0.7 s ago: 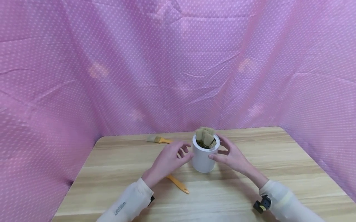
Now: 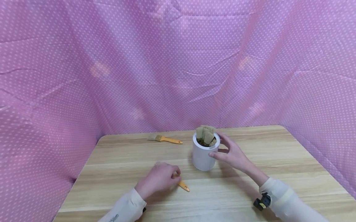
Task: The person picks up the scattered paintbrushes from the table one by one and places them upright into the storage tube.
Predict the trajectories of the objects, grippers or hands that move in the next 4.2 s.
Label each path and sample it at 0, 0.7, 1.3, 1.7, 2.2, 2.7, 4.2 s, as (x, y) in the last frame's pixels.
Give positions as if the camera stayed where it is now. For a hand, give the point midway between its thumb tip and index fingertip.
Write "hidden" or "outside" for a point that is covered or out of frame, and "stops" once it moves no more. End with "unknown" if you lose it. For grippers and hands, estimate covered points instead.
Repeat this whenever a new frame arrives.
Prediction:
orange-handled paintbrush: (177, 179) (170, 162) (172, 159) (180, 149) (193, 127) (201, 128) hidden
left hand: (178, 177) (167, 170) (167, 162) (175, 153) (191, 132) (198, 131) (181, 142)

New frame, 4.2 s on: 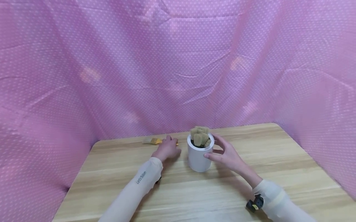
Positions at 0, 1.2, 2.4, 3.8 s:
orange-handled paintbrush: (159, 142) (152, 148) (183, 124) (203, 128)
left hand: (176, 145) (150, 151) (181, 132) (199, 132)
right hand: (205, 144) (204, 143) (196, 144) (197, 148)

